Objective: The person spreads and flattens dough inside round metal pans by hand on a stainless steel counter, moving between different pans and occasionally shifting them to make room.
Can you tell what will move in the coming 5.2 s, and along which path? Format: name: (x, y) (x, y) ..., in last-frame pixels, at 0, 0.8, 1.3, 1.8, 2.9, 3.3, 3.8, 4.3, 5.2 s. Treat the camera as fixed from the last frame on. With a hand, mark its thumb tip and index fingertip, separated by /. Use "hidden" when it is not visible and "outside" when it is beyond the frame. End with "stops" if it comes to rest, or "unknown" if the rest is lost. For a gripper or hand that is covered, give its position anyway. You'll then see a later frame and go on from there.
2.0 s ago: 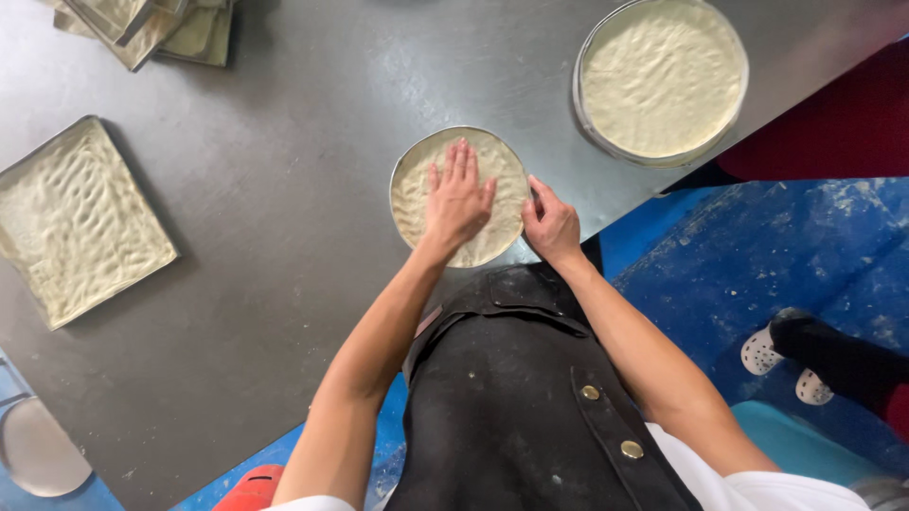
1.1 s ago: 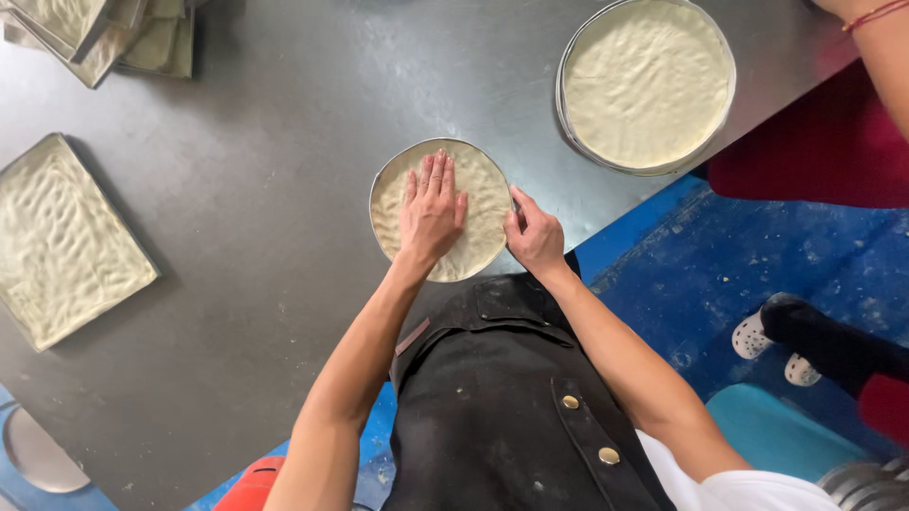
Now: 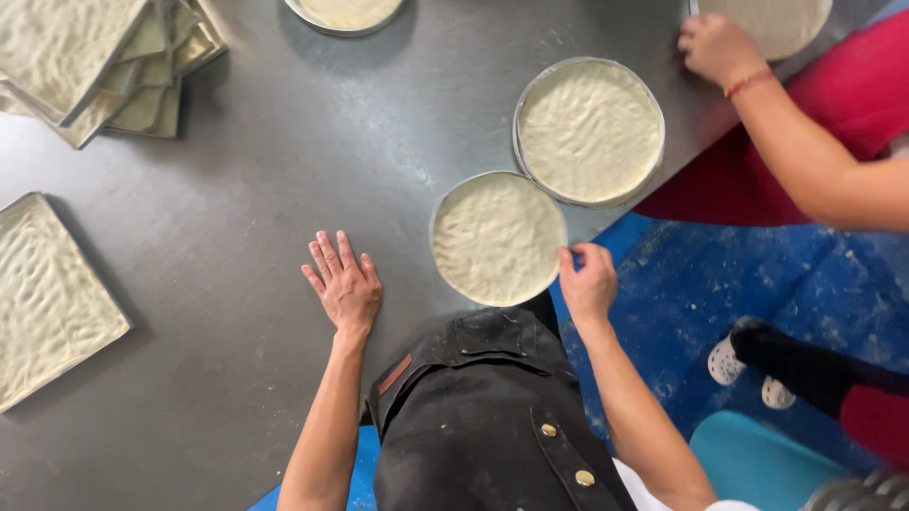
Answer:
round metal pan of dimpled dough: (498, 238) (517, 267) (595, 154) (644, 92) stops
round metal pan of flattened dough: (764, 11) (764, 11) (764, 11) (764, 11) (642, 120) (628, 126) stops
left hand: (365, 258)/(338, 234) (354, 267)/(329, 244) (354, 271)/(328, 247) (359, 277)/(333, 252) (411, 281)/(373, 257) outside/(474, 453) (406, 470)/(404, 403) (310, 325)/(274, 308) (323, 323)/(288, 301)
right hand: (563, 253)/(576, 251) (547, 296)/(539, 298) (613, 213)/(603, 215) (663, 166)/(648, 173) (694, 174)/(691, 181) (624, 222)/(619, 237) (374, 349)/(384, 344) (436, 218)/(442, 185) (439, 210)/(447, 175)

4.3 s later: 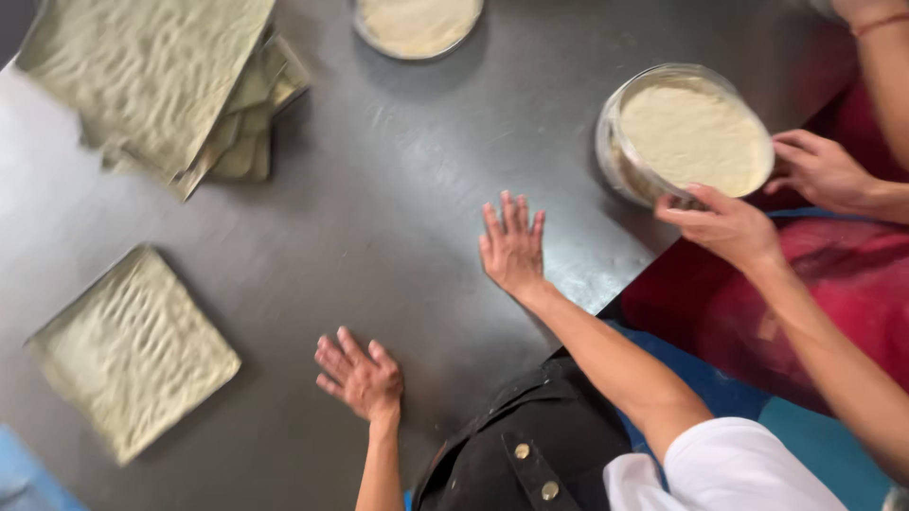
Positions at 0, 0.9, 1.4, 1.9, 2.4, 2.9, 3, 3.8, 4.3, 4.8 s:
round metal pan with dough: hidden hidden hidden (497, 77) (497, 77) (497, 77) (497, 77) (497, 77) (515, 72) (439, 291)
left hand: (370, 351)/(335, 338) (381, 348)/(348, 330) (395, 337)/(372, 311) (395, 339)/(377, 315) (403, 336)/(384, 309) (405, 353)/(382, 327) (405, 357)/(382, 331) (399, 356)/(374, 334) (402, 345)/(375, 323) (407, 329)/(387, 309)
right hand: (479, 242)/(482, 210) (481, 233)/(486, 198) (478, 330)/(487, 300) (467, 324)/(473, 293) (450, 277)/(452, 254) outside (678, 8)/outside (665, 44)/(667, 26) (572, 43)/(566, 29) (465, 201)/(456, 200)

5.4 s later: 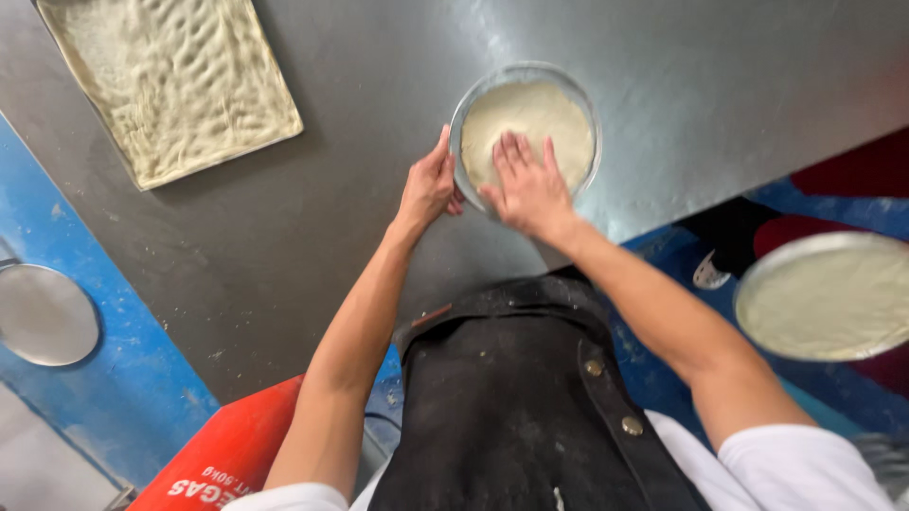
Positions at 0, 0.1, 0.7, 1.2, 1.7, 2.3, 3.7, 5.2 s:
round metal pan with dough: (525, 141) (532, 145) (540, 147) (553, 164) (555, 171) (556, 172) (544, 171) (511, 152)
left hand: (452, 159)/(450, 129) (457, 156)/(457, 127) (465, 172)/(464, 148) (479, 160)/(485, 144) (480, 166)/(487, 153) (489, 172)/(493, 151) (484, 173)/(486, 141) (505, 150)/(501, 110)
right hand: (483, 193)/(498, 151) (479, 192)/(493, 143) (473, 164)/(477, 126) (497, 189)/(511, 146) (483, 194)/(491, 153) (521, 204)/(539, 160) (544, 185)/(564, 146) (508, 142)/(508, 111)

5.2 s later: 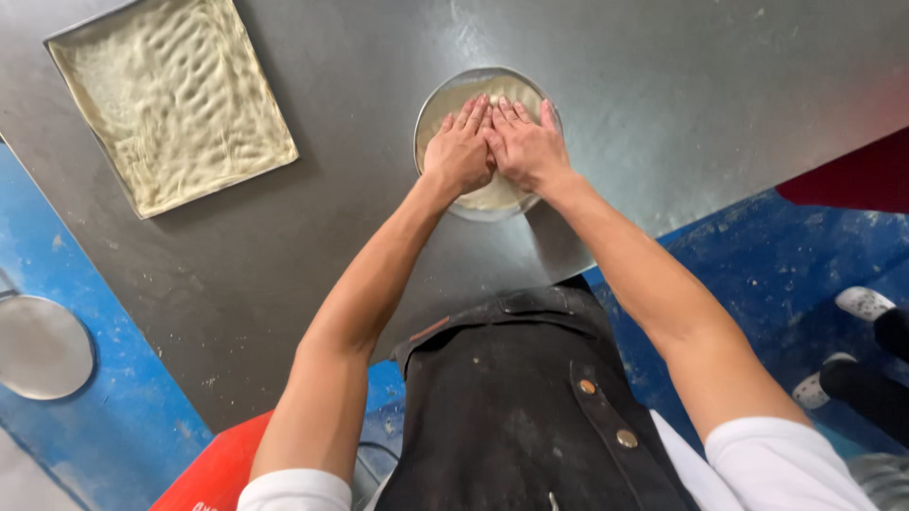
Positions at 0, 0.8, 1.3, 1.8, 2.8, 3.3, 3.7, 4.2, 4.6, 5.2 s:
round metal pan with dough: (487, 143) (524, 187) (543, 163) (550, 156) (547, 170) (562, 150) (548, 175) (547, 190) (547, 180) (553, 167)
left hand: (489, 150)/(487, 112) (460, 158)/(469, 136) (474, 162)/(478, 136) (485, 150)/(487, 130) (478, 152)/(488, 138) (486, 157)/(486, 139) (483, 156)/(492, 141) (483, 165)/(492, 144) (483, 162)/(493, 145) (491, 156)/(492, 129)
right hand: (492, 142)/(493, 112) (494, 168)/(510, 126) (479, 179)/(487, 143) (491, 147)/(498, 116) (483, 185)/(488, 149) (501, 164)/(514, 126) (490, 170)/(498, 134) (505, 183)/(519, 145) (487, 188)/(495, 151) (516, 188)/(522, 155)

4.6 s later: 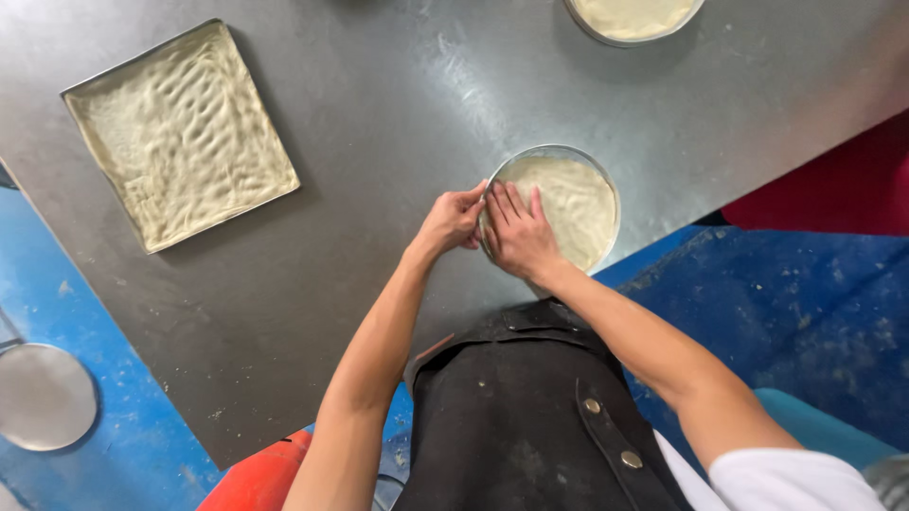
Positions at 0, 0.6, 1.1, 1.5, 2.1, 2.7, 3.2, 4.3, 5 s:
round metal pan with dough: (548, 213) (558, 199) (557, 201) (561, 214) (558, 207) (552, 209) (561, 201) (568, 217) (563, 216)
left hand: (485, 198)/(493, 181) (493, 193)/(491, 166) (502, 183)/(509, 161) (495, 197)/(502, 176) (491, 192)/(499, 174) (487, 197)/(492, 178) (488, 200)/(492, 181) (490, 203)/(496, 200) (480, 218)/(475, 206)
right hand: (490, 223)/(495, 186) (518, 222)/(523, 189) (526, 203)/(539, 164) (506, 215)/(515, 176) (496, 210)/(500, 172) (517, 210)/(530, 171) (498, 201)/(502, 168) (504, 220)/(503, 196) (529, 195)/(529, 165)

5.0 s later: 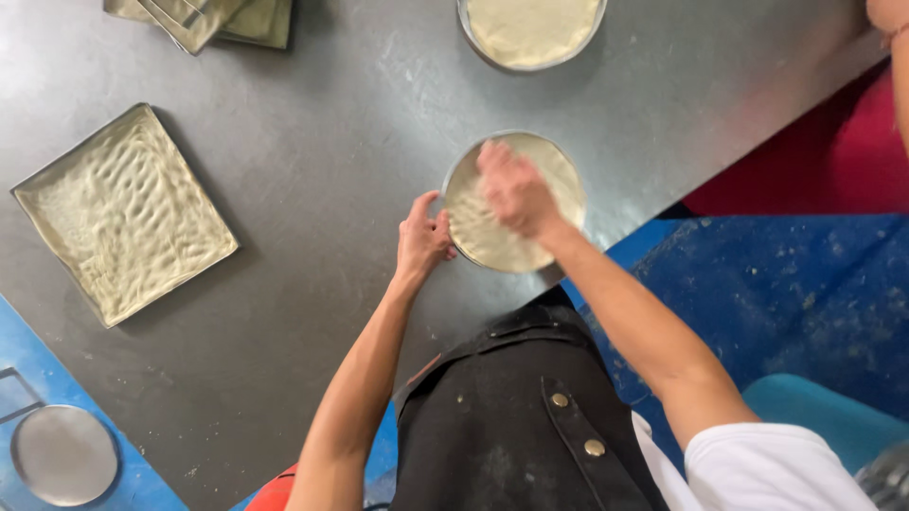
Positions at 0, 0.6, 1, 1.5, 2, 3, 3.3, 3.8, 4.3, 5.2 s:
round metal pan with dough: (514, 202) (477, 222) (470, 228) (627, 123) (661, 80) stops
round metal pan with dough: (531, 14) (531, 14) (531, 14) (531, 14) outside (440, 170) (449, 185) (460, 192) (467, 195) (483, 180)
left hand: (448, 216)/(443, 205) (501, 232)/(470, 188) (495, 228)/(470, 188) (404, 223)/(373, 191) (407, 225)/(382, 195) (413, 186)/(415, 165) (418, 184)/(420, 163) (426, 186)/(432, 168) (431, 186)/(433, 166) (437, 187)/(439, 170)
right hand: (492, 187)/(488, 157) (541, 229)/(543, 197) (533, 229)/(531, 198) (683, 149)/(688, 123) (459, 73)/(483, 29) (438, 213)/(431, 170) (467, 229)/(466, 184) (439, 226)/(437, 185) (459, 225)/(456, 186) (453, 199)/(451, 160)

